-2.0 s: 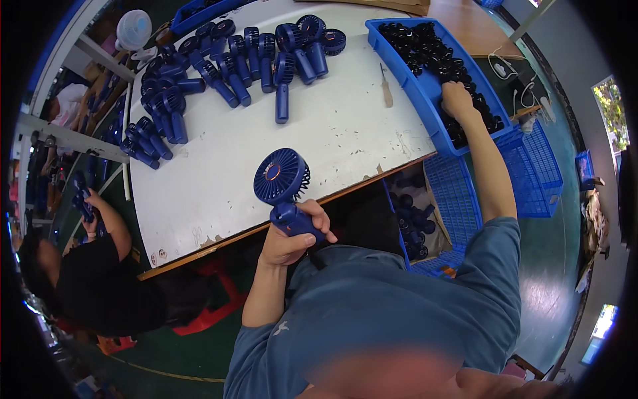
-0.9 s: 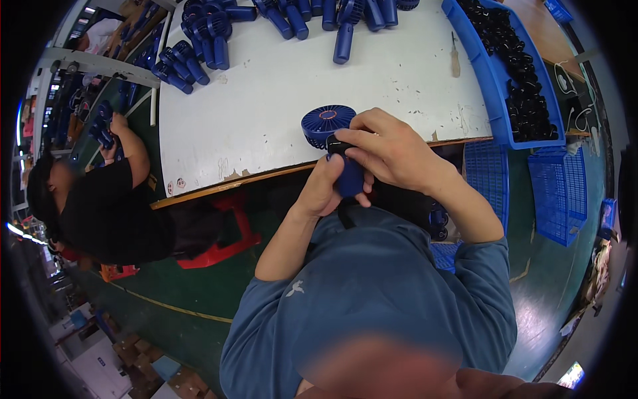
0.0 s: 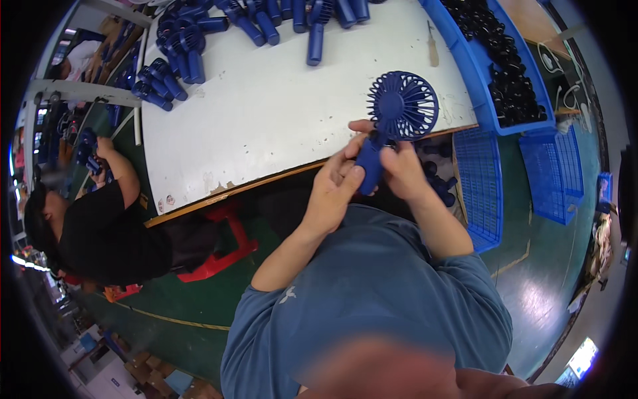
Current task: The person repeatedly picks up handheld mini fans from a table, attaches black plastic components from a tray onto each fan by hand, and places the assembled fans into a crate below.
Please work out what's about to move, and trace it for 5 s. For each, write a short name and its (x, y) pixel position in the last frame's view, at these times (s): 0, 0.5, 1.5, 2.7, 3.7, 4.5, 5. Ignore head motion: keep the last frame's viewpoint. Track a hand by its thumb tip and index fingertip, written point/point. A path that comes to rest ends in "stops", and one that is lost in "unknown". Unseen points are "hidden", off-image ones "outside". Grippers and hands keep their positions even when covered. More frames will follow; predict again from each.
navy handheld mini fan: (389, 128) (473, 169) hidden hidden hidden hidden hidden
navy handheld mini fan: (152, 96) (152, 96) (145, 108) (290, 150) (290, 147) (305, 179) (287, 183)
black plastic clip: hidden hidden hidden hidden (345, 149) (372, 176) hidden
left hand: (360, 168)/(360, 145) (221, 95)/(204, 88) (150, 110)/(155, 111) (320, 182)/(322, 158) (340, 159)/(332, 140) (332, 195)/(328, 178) (317, 195)/(311, 179)
right hand: (379, 151)/(357, 126) (465, 171)/(460, 158) (421, 165)/(420, 160) (492, 59)/(490, 58) (351, 158)/(345, 142) (375, 186)/(378, 178) (369, 164)/(368, 154)

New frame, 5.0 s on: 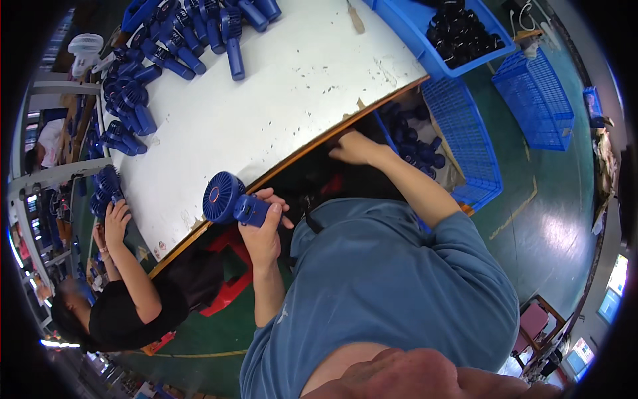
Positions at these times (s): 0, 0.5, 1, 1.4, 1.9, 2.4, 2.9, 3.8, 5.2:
navy handheld mini fan: (237, 203) (236, 189) (243, 166) (244, 173) (255, 175) (257, 162) (263, 158) stops
black plastic clip: hidden hidden (285, 160) (271, 163) (248, 167) hidden hidden (271, 171) (285, 162)
left hand: (278, 204)/(269, 190) (278, 192)/(271, 178) (287, 169)/(281, 147) (274, 175)/(273, 158) (258, 182)/(294, 165) (242, 163)/(281, 141) (251, 166)/(287, 144) (251, 164)/(298, 148) (264, 164)/(289, 143)
right hand: (333, 153)/(330, 143) (432, 19)/(432, 13) (301, 163)/(290, 157) (292, 174)/(274, 157) (270, 169)/(245, 156) (279, 186)/(254, 156) (281, 183)/(262, 157) (285, 183)/(264, 160) (294, 191)/(275, 139)

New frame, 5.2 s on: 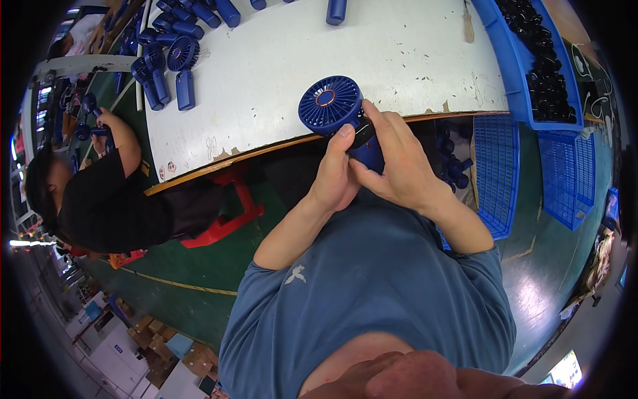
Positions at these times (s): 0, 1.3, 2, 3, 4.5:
navy handheld mini fan: (341, 120) (446, 134) (456, 153) hidden hidden
navy handheld mini fan: (183, 69) (183, 69) (181, 62) (380, 117) (337, 108)
left hand: (341, 124)/(371, 113) (406, 178)/(408, 154) (196, 76)/(171, 74) (373, 143)/(400, 121) (375, 149)/(374, 134)
right hand: (358, 163)/(365, 103) (447, 145)/(414, 120) (454, 169)/(457, 173) (410, 131)/(412, 115) (387, 145)/(382, 130)

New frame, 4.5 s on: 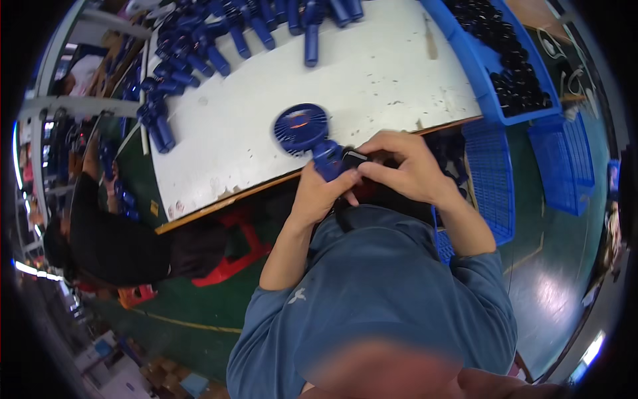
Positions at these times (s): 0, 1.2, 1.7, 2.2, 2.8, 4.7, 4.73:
navy handheld mini fan: (314, 143) (362, 148) (456, 160) hidden hidden hidden hidden
navy handheld mini fan: (152, 129) (152, 129) (151, 124) (150, 121) (214, 148) (318, 156) (320, 154)
left hand: (355, 174)/(353, 161) (312, 159)/(342, 143) (344, 173)/(327, 128) (152, 127)/(143, 140) (232, 151)/(230, 145) (298, 146)/(352, 148) (299, 144)/(353, 145)
right hand: (362, 168)/(357, 155) (340, 193)/(339, 159) (437, 181)/(442, 174) (437, 179)/(439, 177) (326, 190)/(319, 163) (333, 161)/(316, 143) (335, 162)/(317, 143)

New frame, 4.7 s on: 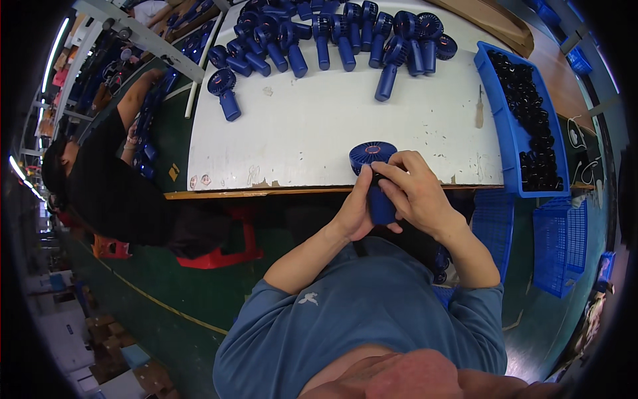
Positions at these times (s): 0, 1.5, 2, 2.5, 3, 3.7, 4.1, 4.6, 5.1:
navy handheld mini fan: (225, 93) (380, 176) (344, 168) (355, 159) (347, 163) (369, 183) (351, 167) (474, 227) hidden
black plastic clip: hidden hidden hidden (503, 118) (388, 185) (371, 172) hidden hidden hidden
left hand: (361, 163)/(402, 180) (374, 152)/(397, 168) (377, 208)/(387, 184) (395, 193)/(393, 180) (382, 182)/(382, 173) (358, 172)/(395, 194) (362, 170)/(384, 172) (252, 49)/(236, 58) (254, 56)/(229, 60)
right hand: (387, 189)/(379, 167) (366, 216)/(375, 196) (516, 143)/(513, 138) (509, 123)/(506, 115) (388, 194)/(389, 182) (383, 180)/(376, 166) (367, 211)/(370, 166) (461, 239)/(471, 232) (450, 234)/(453, 235)

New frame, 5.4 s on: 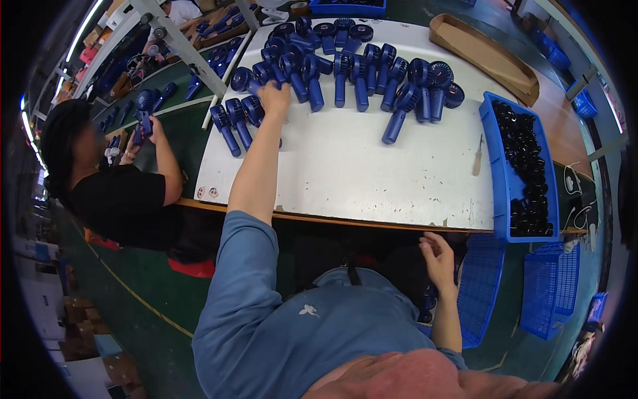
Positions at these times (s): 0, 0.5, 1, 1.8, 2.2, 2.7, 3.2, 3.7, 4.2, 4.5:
navy handheld mini fan: (256, 114) (278, 113) (358, 182) (346, 200) (360, 193) (343, 204) (334, 200) (339, 212) (309, 206) (304, 209)
black plastic clip: hidden hidden hidden hidden (446, 185) (387, 221) (381, 223) (384, 241) hidden hidden
left hand: (283, 85)/(276, 82) (303, 132)/(279, 114) (361, 199)/(336, 171) (362, 242)/(371, 225) (394, 227)/(390, 213) (376, 227)/(374, 214) (373, 229)/(370, 213) (375, 242)/(375, 227) (348, 231)/(346, 216) (342, 230)/(338, 217)
right hand: (425, 244)/(426, 233) (398, 243)/(397, 232) (359, 235)/(361, 210) (510, 189)/(509, 183) (452, 186)/(449, 173) (383, 224)/(384, 212) (387, 232)/(389, 217) (388, 248)/(387, 232) (398, 222)/(400, 212) (397, 241)/(395, 232)

